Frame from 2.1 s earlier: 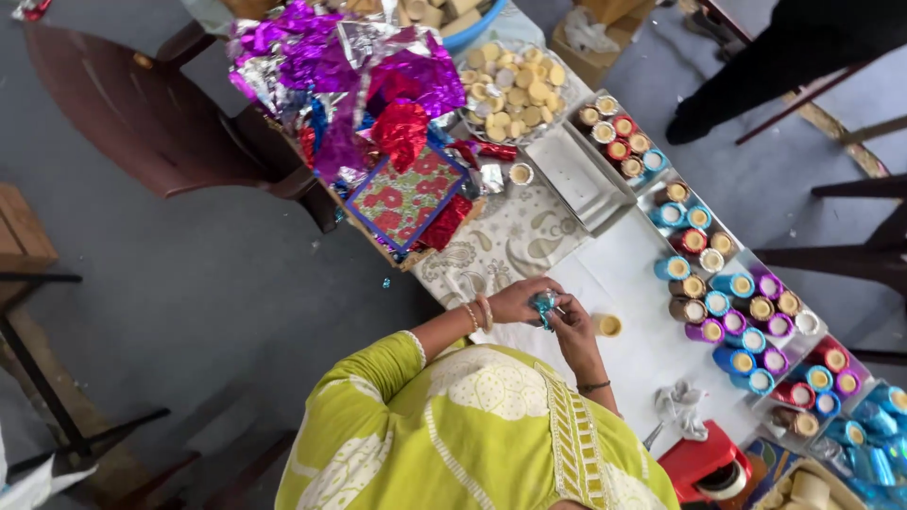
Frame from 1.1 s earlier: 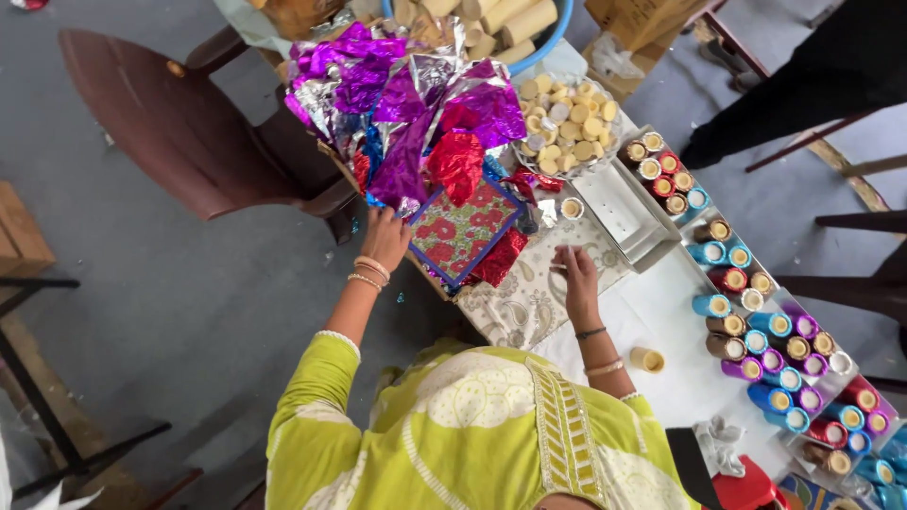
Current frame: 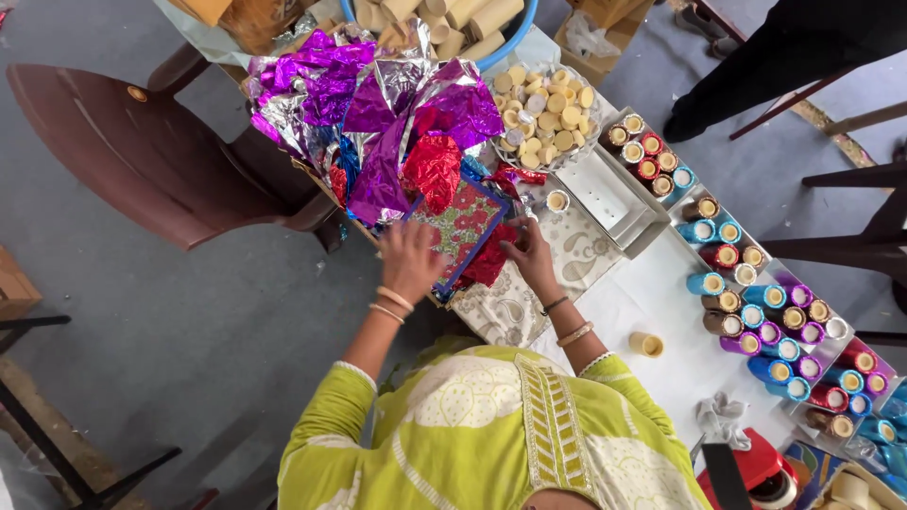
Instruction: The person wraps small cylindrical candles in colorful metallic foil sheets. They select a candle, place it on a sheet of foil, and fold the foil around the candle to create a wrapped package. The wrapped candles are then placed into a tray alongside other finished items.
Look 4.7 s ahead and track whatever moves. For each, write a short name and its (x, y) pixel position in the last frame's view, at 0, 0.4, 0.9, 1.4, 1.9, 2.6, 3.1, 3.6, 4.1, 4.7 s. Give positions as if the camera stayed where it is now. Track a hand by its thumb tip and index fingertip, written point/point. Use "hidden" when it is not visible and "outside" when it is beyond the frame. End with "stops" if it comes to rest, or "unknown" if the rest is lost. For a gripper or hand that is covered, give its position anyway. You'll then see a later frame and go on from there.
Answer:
red foil sheet with silver back: (489, 256) (517, 255) (566, 288) (632, 336) (672, 375) (676, 398) (684, 402) (693, 411) (677, 393) (692, 357)
left hand: (443, 254)/(423, 226) (457, 271)/(447, 233) (525, 272)/(520, 239) (605, 302)/(609, 293) (627, 324)/(631, 326) (640, 353)/(646, 351) (646, 352)/(646, 348) (653, 368)/(663, 352) (611, 346)/(614, 341) (621, 315)/(628, 311)
right hand: (502, 242)/(512, 226) (550, 256)/(556, 246) (588, 289)/(594, 277) (640, 348)/(639, 337) (675, 377)/(686, 365) (654, 373)/(661, 367) (655, 377)/(658, 378) (655, 370)/(652, 368) (676, 375)/(662, 366) (659, 366)/(655, 353)

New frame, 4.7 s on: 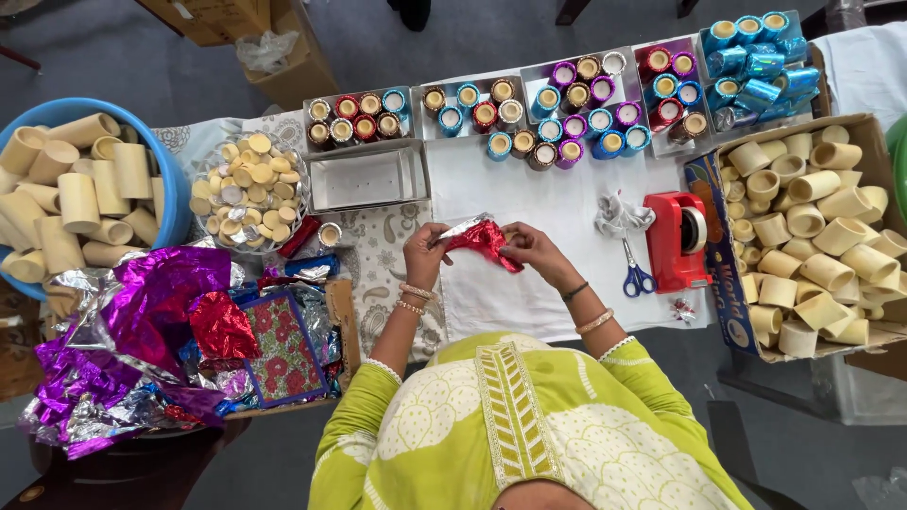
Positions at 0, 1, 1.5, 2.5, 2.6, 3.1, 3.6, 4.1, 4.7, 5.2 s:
red foil sheet with silver back: (479, 239) (505, 253) (501, 238) (483, 266) (484, 266) (491, 267) (489, 257) stops
cream cylindrical candle: (508, 227) (508, 227) (508, 227) (508, 227) (508, 227) (506, 232) (506, 252) (502, 249) (494, 258) (492, 256)
left hand: (449, 237)/(449, 229) (492, 239)/(492, 237) (475, 228)/(470, 231) (475, 278)/(478, 269) (482, 284)/(489, 268) (485, 281)/(483, 250) (487, 275)/(474, 238) (476, 272)/(473, 239) (481, 269)/(478, 242) (492, 266)/(478, 258)
right hand: (506, 243)/(498, 234) (519, 263)/(510, 267) (538, 240)/(508, 245) (495, 253)/(503, 248) (495, 253)/(505, 247) (504, 248)/(506, 218) (504, 251)/(509, 238) (498, 261)/(506, 235) (497, 277)/(493, 250) (523, 263)/(540, 244)

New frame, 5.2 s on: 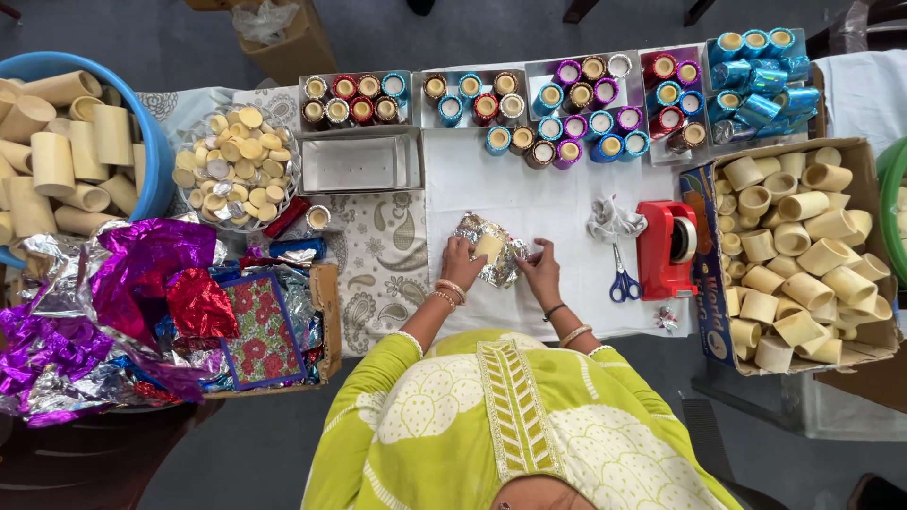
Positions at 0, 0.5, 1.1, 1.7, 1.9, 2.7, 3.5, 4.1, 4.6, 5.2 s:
red foil sheet with silver back: (490, 248) (484, 239) (479, 232) (480, 237) (479, 234) (480, 240) (482, 243) (481, 243) (478, 240) (485, 244)
left hand: (486, 258)/(473, 249) (486, 256)/(473, 248) (490, 253)/(477, 241) (477, 244)/(477, 236) (489, 252)/(473, 229) (477, 246)/(474, 244) (479, 246)/(472, 235) (473, 252)/(477, 242) (480, 259)/(481, 249) (483, 256)/(480, 252)
right hand: (518, 257)/(536, 240) (496, 248)/(508, 229) (491, 238)/(493, 222) (486, 245)/(478, 223) (486, 246)/(478, 225) (485, 241)/(483, 233) (485, 243)/(484, 233) (483, 241)/(481, 232) (485, 240)/(485, 231) (509, 223)/(507, 215)

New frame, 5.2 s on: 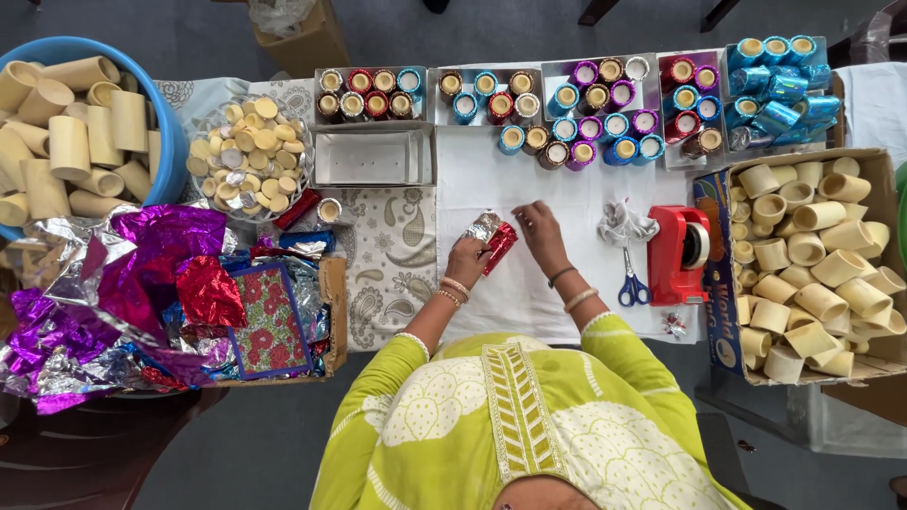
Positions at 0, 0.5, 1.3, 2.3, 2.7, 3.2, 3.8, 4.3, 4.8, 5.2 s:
left hand: (490, 253)/(487, 248) (476, 245)/(477, 241) (477, 235)/(470, 222) (487, 240)/(479, 223) (490, 244)/(487, 227) (491, 268)/(503, 249) (483, 259)/(489, 238) (480, 267)/(490, 243) (488, 256)/(490, 238) (482, 260)/(487, 249)
right hand: (517, 220)/(515, 212) (496, 261)/(489, 245) (496, 260)/(489, 244) (494, 260)/(492, 239) (491, 255)/(491, 228) (501, 250)/(500, 242) (494, 256)/(500, 241) (501, 254)/(499, 244) (501, 256)/(501, 249) (510, 246)/(520, 223)

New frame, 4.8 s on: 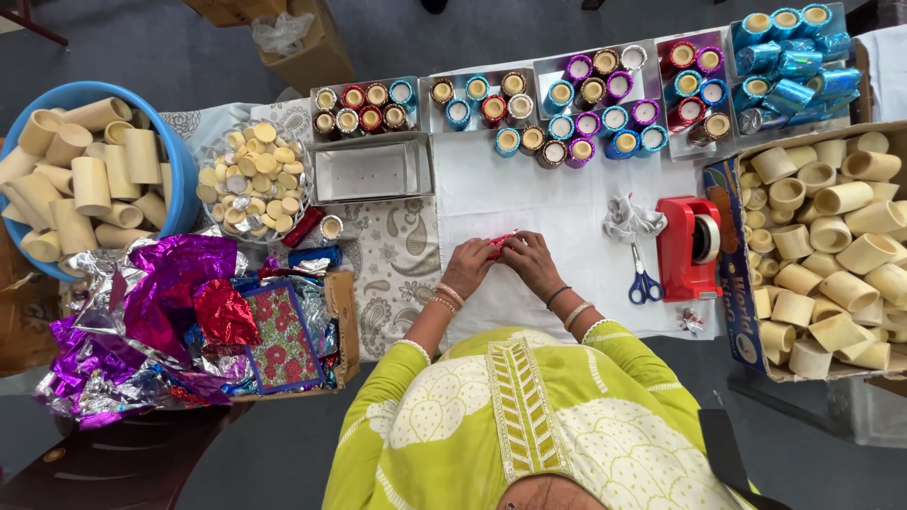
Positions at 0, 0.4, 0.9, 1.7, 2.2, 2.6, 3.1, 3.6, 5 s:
right hand: (503, 259)/(502, 252) (512, 248)/(522, 223) (518, 234)/(514, 226) (518, 247)/(516, 242) (512, 253)/(509, 243) (495, 253)/(497, 248) (507, 239)/(509, 237) (508, 266)/(494, 250) (730, 294)/(741, 290)

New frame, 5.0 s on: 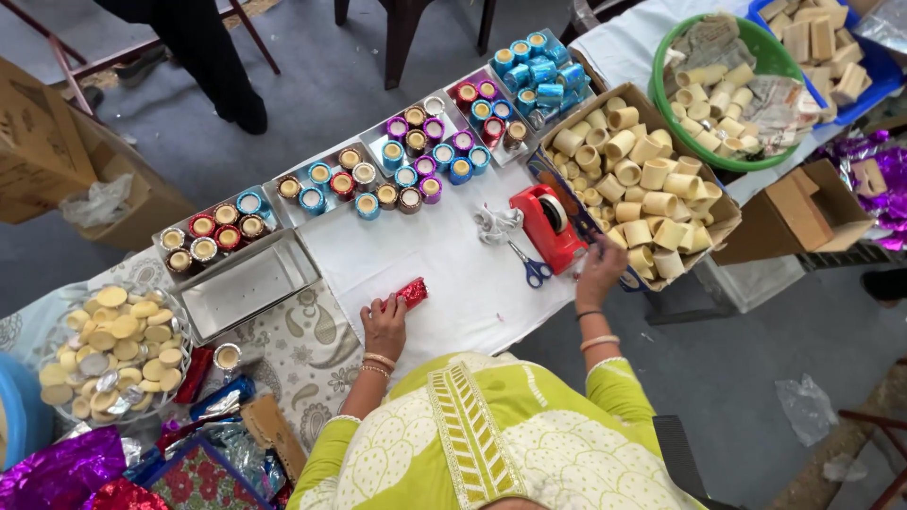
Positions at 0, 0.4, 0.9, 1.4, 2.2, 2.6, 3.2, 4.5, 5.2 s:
right hand: (594, 246)/(599, 239) (629, 268)/(635, 266) (587, 273)/(595, 262) (596, 265)/(591, 264) (581, 261)/(580, 259) stops

